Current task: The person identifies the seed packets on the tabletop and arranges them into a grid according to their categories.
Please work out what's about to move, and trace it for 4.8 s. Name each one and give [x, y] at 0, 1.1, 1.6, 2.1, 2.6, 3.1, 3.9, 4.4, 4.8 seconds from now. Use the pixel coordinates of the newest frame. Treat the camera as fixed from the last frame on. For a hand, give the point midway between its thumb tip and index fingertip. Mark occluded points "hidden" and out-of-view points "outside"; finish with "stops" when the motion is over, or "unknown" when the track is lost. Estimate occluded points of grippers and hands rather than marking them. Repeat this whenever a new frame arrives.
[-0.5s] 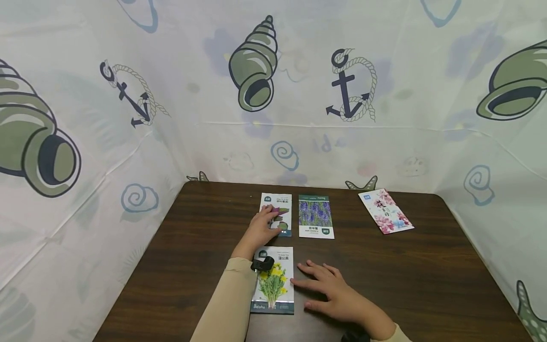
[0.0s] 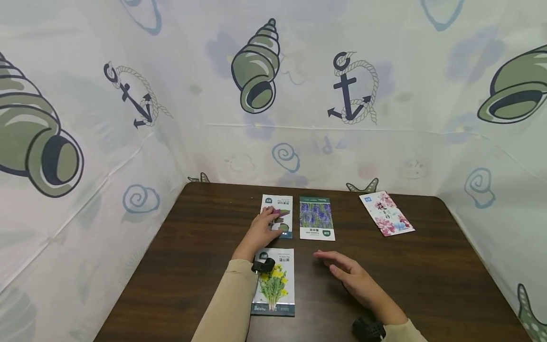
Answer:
pink flower seed packet: [386, 213] [383, 214] [384, 213] [384, 214] [385, 213] [386, 214] [384, 222] stops
right hand: [316, 260] [377, 216] [382, 223] [383, 224] [382, 225] [380, 227] [379, 229] [379, 232] [378, 233]

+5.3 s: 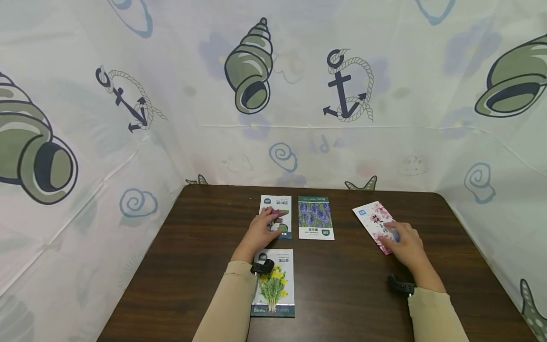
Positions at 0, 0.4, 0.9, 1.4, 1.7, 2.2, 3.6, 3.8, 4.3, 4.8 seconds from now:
pink flower seed packet: [379, 226] [380, 228] [379, 233] [378, 238] [376, 243] [372, 251] [358, 272] [354, 275] [344, 279] [333, 279]
right hand: [374, 231] [371, 233] [368, 238] [364, 241] [363, 245] [361, 255] [344, 267] [341, 270] [333, 274] [327, 280]

